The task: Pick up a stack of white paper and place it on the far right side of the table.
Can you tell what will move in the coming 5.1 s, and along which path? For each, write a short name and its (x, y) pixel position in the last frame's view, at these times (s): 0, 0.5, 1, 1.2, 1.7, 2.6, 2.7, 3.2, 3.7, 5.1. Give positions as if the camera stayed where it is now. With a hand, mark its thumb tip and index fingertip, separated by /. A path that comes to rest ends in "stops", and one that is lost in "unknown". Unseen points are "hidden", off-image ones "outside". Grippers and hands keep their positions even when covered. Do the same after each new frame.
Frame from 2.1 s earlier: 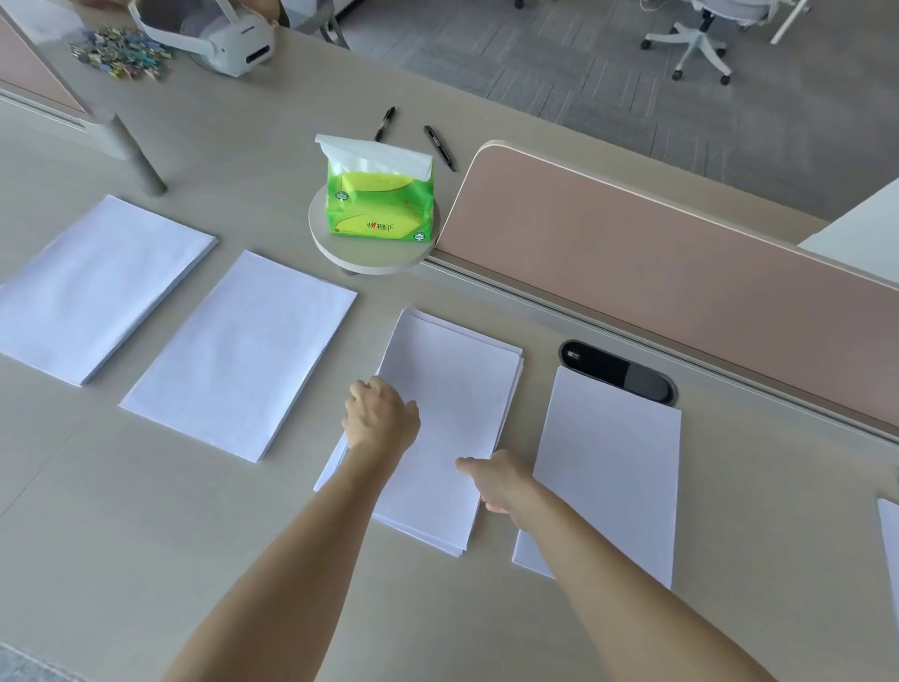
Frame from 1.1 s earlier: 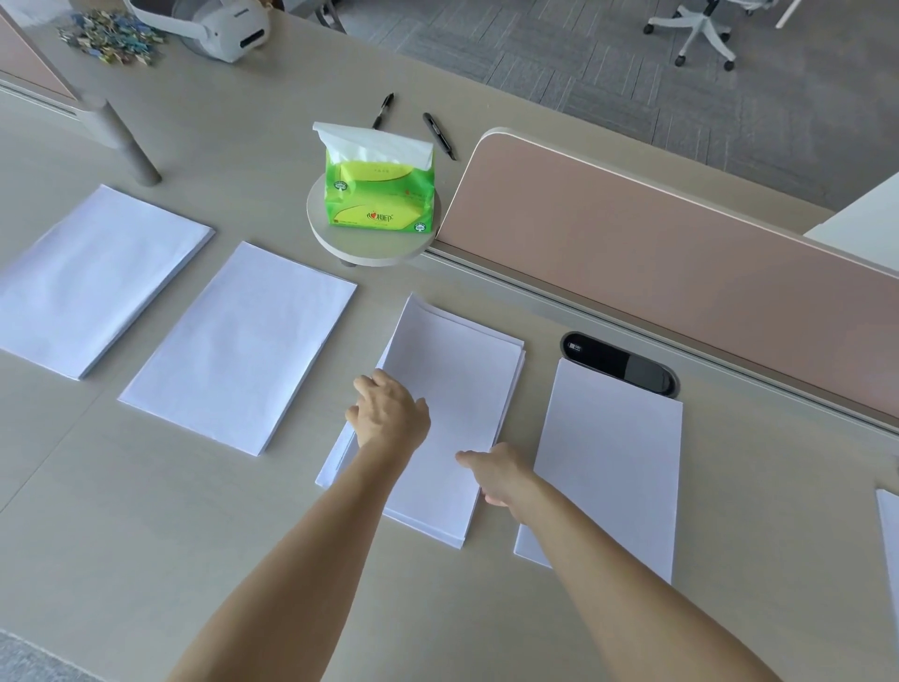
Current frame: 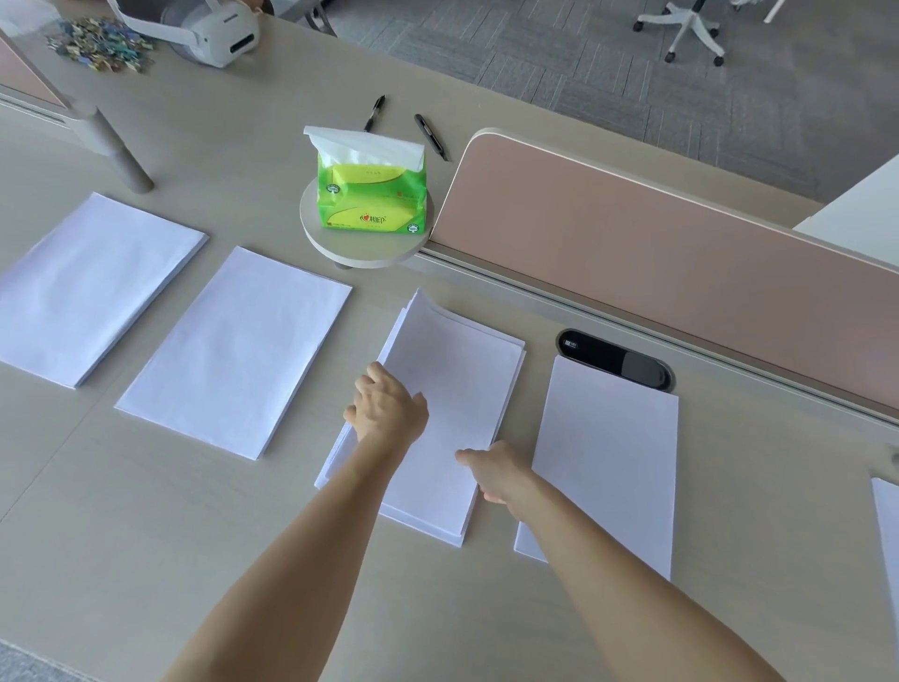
stack of white paper: (435, 418) (436, 413) (433, 462) (428, 457) (430, 449) (436, 458) (436, 452) (551, 467) outside outside
left hand: (414, 391)/(379, 380) (404, 389)/(398, 398) (392, 426)/(382, 433) (390, 419)/(377, 417) (386, 418)/(373, 424) (394, 421)/(386, 433) (394, 418)/(383, 433) (490, 515)/(465, 490) outside outside
right hand: (463, 452)/(483, 466) (480, 447)/(488, 463) (470, 429)/(486, 440) (483, 434)/(479, 445) (487, 428)/(474, 436) (494, 438)/(488, 443) (492, 434)/(493, 436) (620, 458)/(582, 415) outside outside

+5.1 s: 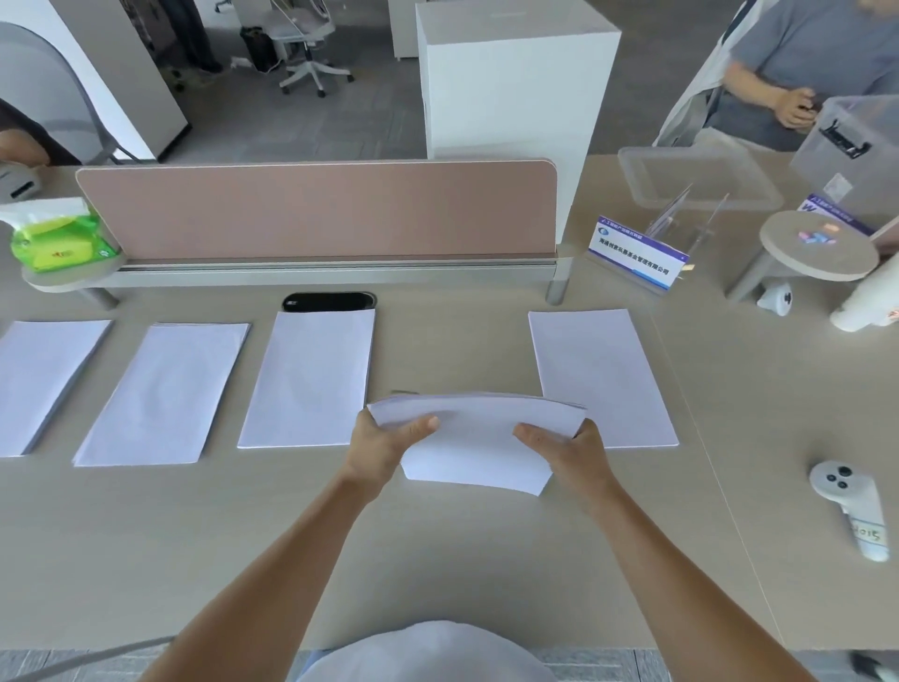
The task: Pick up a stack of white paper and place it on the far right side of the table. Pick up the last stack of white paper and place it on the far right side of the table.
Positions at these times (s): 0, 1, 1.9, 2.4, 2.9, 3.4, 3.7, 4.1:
stack of white paper: (475, 440) (531, 435) (762, 394) (729, 392) (726, 392) (726, 387) (734, 381) (725, 369)
left hand: (439, 423)/(431, 404) (483, 393)/(461, 420) (732, 331)/(715, 348) (708, 333)/(681, 347) (710, 333)/(704, 362) (720, 359)/(703, 394) (718, 374)/(735, 396) (723, 368)/(725, 378)
right hand: (510, 427)/(515, 417) (565, 398)/(571, 396) (833, 331)/(841, 347) (783, 341)/(786, 351) (770, 347)/(787, 355) (807, 373)/(819, 396) (816, 387)/(840, 404) (831, 357)/(842, 370)

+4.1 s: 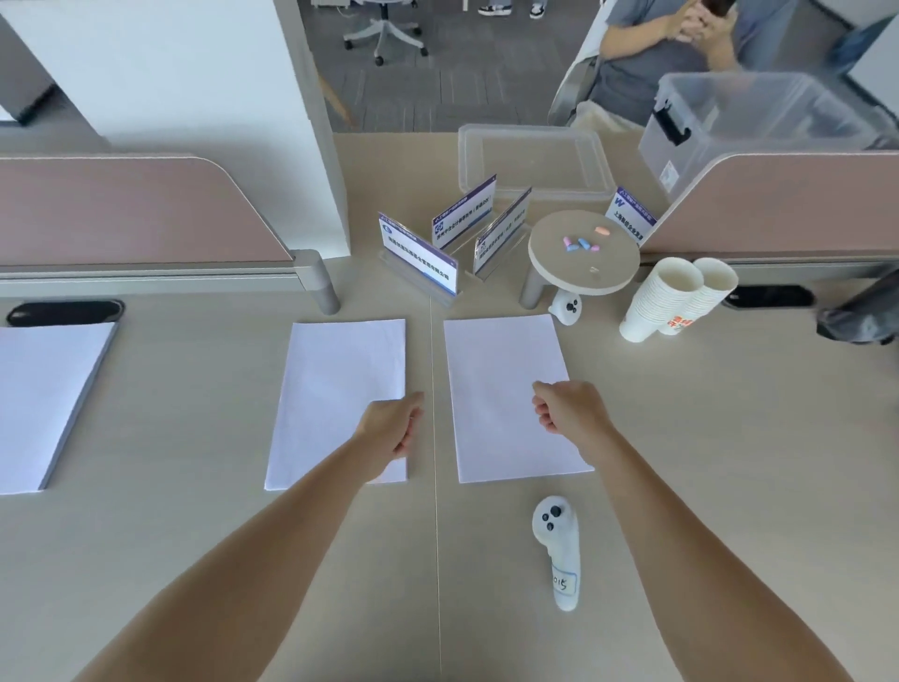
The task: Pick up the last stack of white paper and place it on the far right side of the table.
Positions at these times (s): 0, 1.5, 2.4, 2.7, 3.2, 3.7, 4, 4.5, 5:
stack of white paper: hidden outside outside outside hidden hidden outside outside (860, 448)
left hand: (423, 405)/(416, 419) outside outside outside (501, 584)/(490, 545) (886, 553)/(873, 529) (838, 455)/(898, 462) (746, 471)/(777, 469) (729, 461)/(771, 452)
right hand: (536, 391)/(539, 408) outside outside outside outside outside outside (821, 480)/(836, 486) (808, 475)/(828, 480)

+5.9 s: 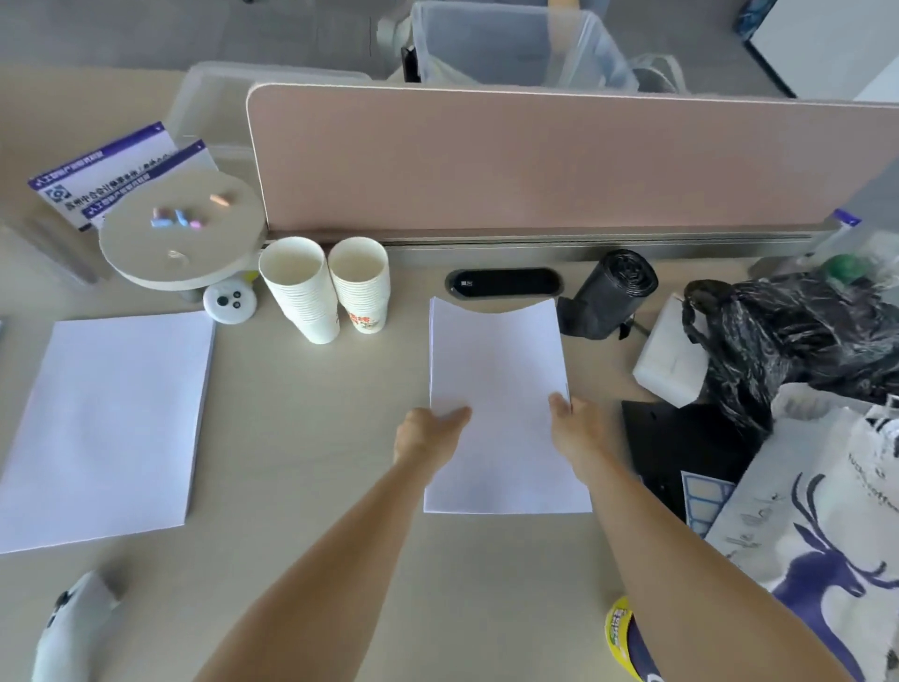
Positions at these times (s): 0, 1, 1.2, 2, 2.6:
stack of white paper: (501, 408) (511, 390) stops
left hand: (466, 408)/(450, 434) (472, 388)/(438, 395) (469, 388)/(434, 382) (452, 303)/(447, 309) (456, 392)/(460, 414)
right hand: (560, 392)/(555, 410) (556, 379)/(579, 379) (556, 379)/(574, 378) (557, 343)/(563, 344) (582, 406)/(584, 416)

